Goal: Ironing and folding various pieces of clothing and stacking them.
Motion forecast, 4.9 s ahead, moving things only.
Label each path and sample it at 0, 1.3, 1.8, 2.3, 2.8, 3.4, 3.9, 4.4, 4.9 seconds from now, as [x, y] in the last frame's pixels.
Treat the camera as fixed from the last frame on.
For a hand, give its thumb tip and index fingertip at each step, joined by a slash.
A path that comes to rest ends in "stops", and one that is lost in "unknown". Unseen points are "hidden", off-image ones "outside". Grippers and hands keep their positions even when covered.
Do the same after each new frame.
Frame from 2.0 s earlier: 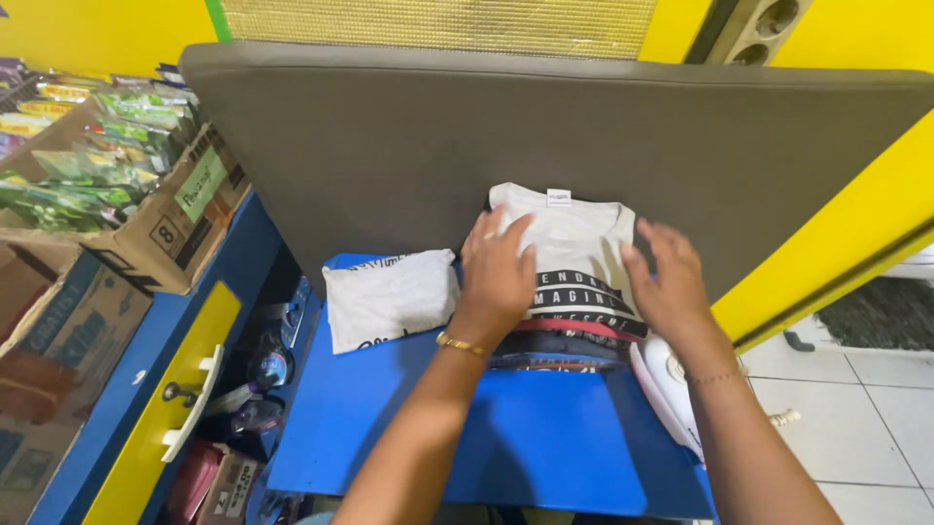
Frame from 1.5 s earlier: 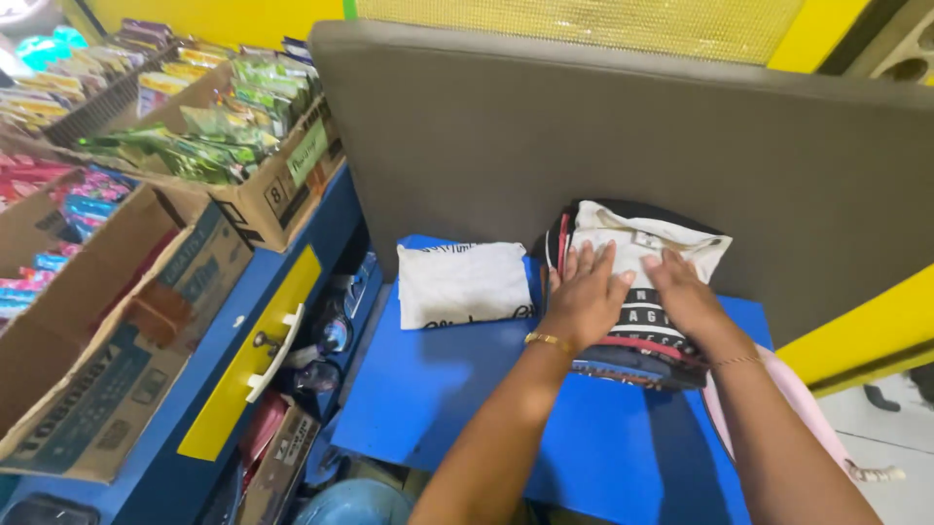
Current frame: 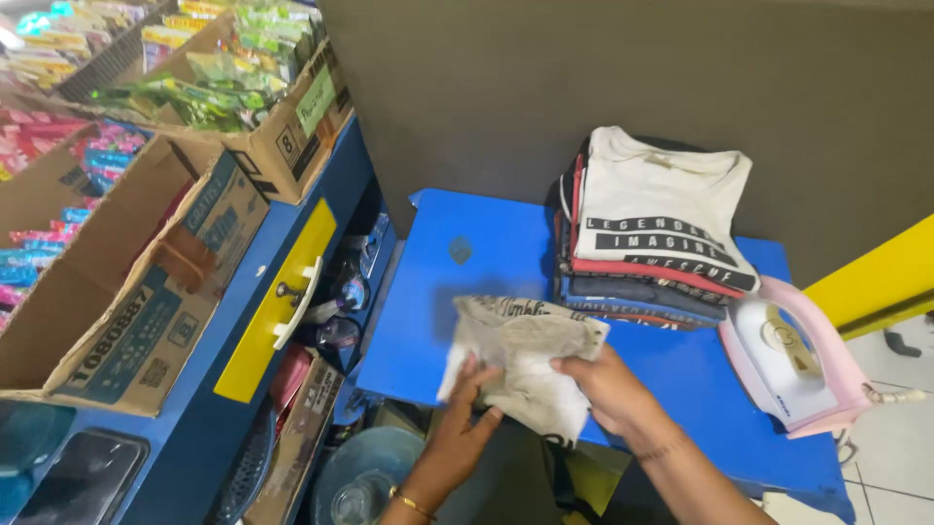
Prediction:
light gray shirt with cartoon and script print: [525, 365] [581, 379] [581, 372] [569, 373] [557, 367] [552, 371] stops
pink and white clothes iron: [791, 357] [791, 357] [791, 357] [791, 357] [791, 357] [791, 357] [786, 354] [790, 421] [658, 367]
left hand: [495, 404]/[495, 375] [507, 365]/[482, 308] [559, 371]/[555, 336] [536, 369]/[533, 335] [519, 365]/[520, 329] [574, 376]/[569, 339] [569, 376]/[566, 335] [572, 377]/[566, 328] [523, 345]/[516, 316]
right hand: [550, 363]/[543, 337] [685, 384]/[687, 367] [583, 384]/[617, 346] [683, 361]/[677, 347] [691, 381]/[711, 346] [630, 368]/[664, 345] [764, 288]/[793, 289] [782, 380]/[793, 360] [642, 335]/[649, 315]

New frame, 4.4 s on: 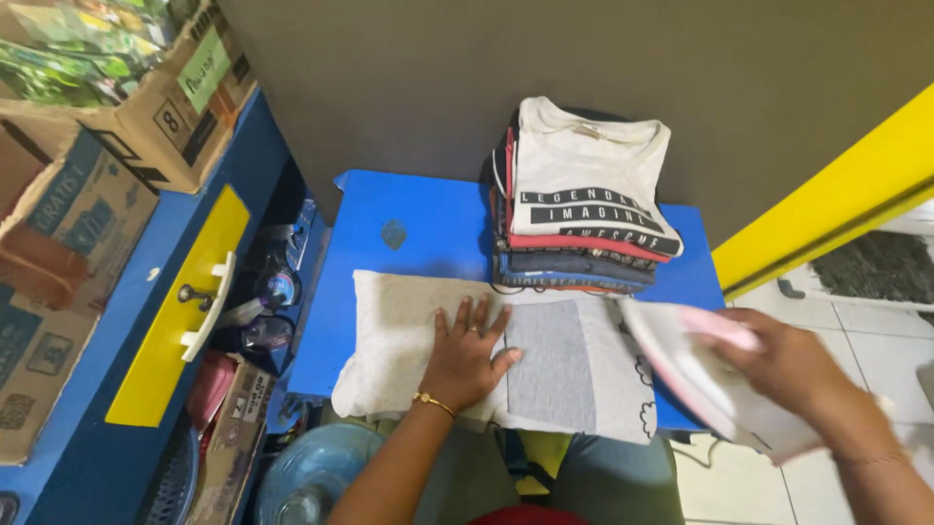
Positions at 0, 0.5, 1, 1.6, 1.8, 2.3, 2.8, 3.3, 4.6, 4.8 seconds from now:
pink and white clothes iron: [715, 376] [597, 338] [581, 409] [482, 313] [509, 330] [604, 367] [595, 389] [568, 403] [727, 344] [702, 304]
left hand: [517, 356]/[508, 307] [467, 329]/[458, 300] [463, 326]/[457, 295] [416, 314]/[394, 289] [414, 312]/[394, 287] [412, 299]/[387, 272] [452, 320]/[449, 295] [451, 319]/[449, 294] [454, 322]/[451, 294] [497, 337]/[486, 297]
right hand: [707, 339]/[715, 319] [580, 309]/[587, 288] [555, 411]/[547, 369] [449, 286]/[460, 267] [481, 297]/[486, 283] [590, 340]/[595, 315] [581, 380]/[581, 347] [546, 406]/[541, 368] [710, 285]/[731, 289] [696, 243]/[705, 239]

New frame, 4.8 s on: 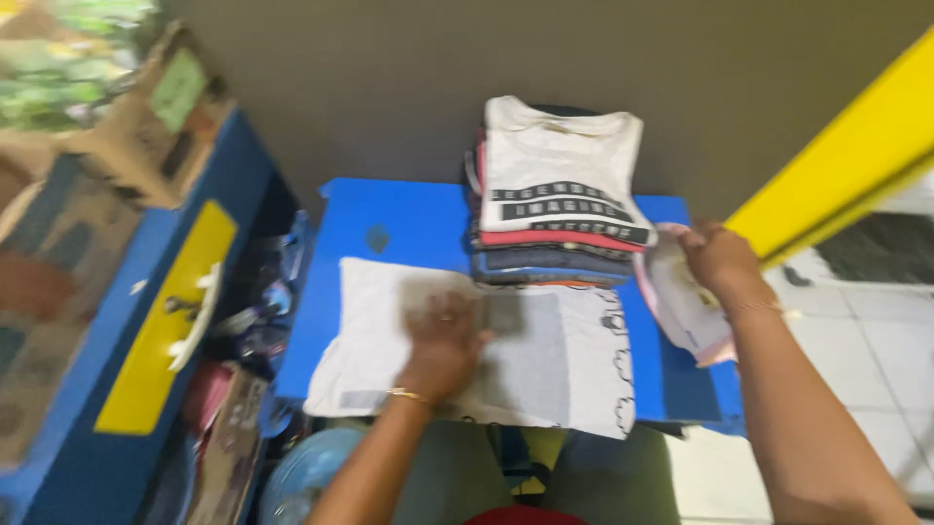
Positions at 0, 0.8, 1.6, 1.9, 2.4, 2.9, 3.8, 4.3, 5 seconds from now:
light gray shirt with cartoon and script print: [479, 349] [510, 357] [453, 352] [458, 350] [473, 363] [515, 358] [512, 356] [516, 365] [519, 365]
pink and white clothes iron: [689, 295] [698, 293] [698, 293] [698, 293] [698, 293] [698, 293] [698, 293] [698, 293] [722, 353]
left hand: [486, 337]/[472, 298] [543, 366]/[525, 321] [371, 305]/[401, 304] [402, 346]/[396, 308] [426, 345]/[420, 319] [474, 329]/[472, 305] [484, 331]/[479, 299] [512, 349]/[498, 314] [513, 350]/[493, 302]
right hand: [680, 234]/[691, 230] [643, 361]/[641, 334] [419, 340]/[436, 307] [457, 375]/[467, 334] [534, 345]/[538, 321] [588, 320]/[591, 310] [501, 360]/[507, 328] [569, 334]/[569, 309] [717, 310]/[737, 306]

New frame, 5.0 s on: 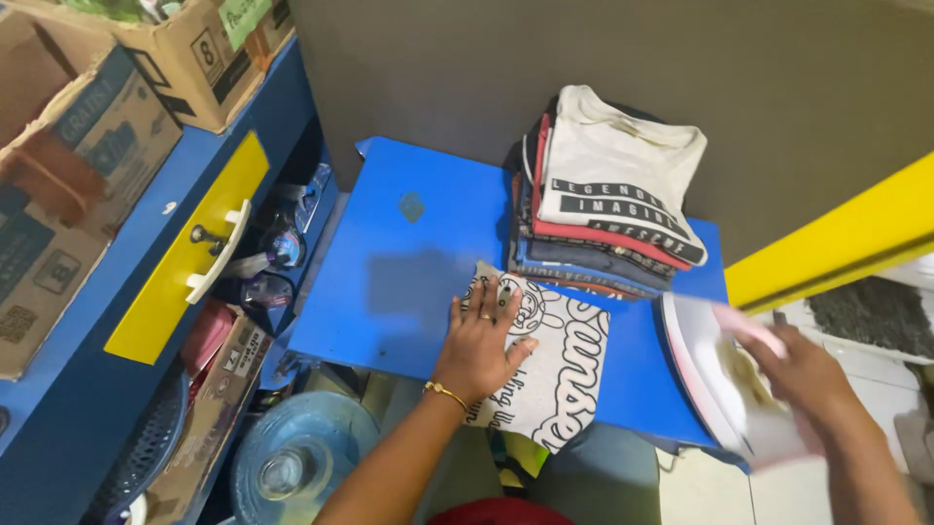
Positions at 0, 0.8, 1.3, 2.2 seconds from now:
light gray shirt with cartoon and script print: [537, 357] [534, 355] [483, 330] [475, 316]
pink and white clothes iron: [737, 379] [627, 343] [627, 376] [489, 384]
left hand: [532, 341]/[519, 290] [538, 349]/[530, 301] [489, 322]/[479, 284] [477, 277]/[477, 272]
right hand: [740, 336]/[756, 336] [616, 314]/[621, 292] [628, 364]/[628, 321] [477, 404]/[469, 361]

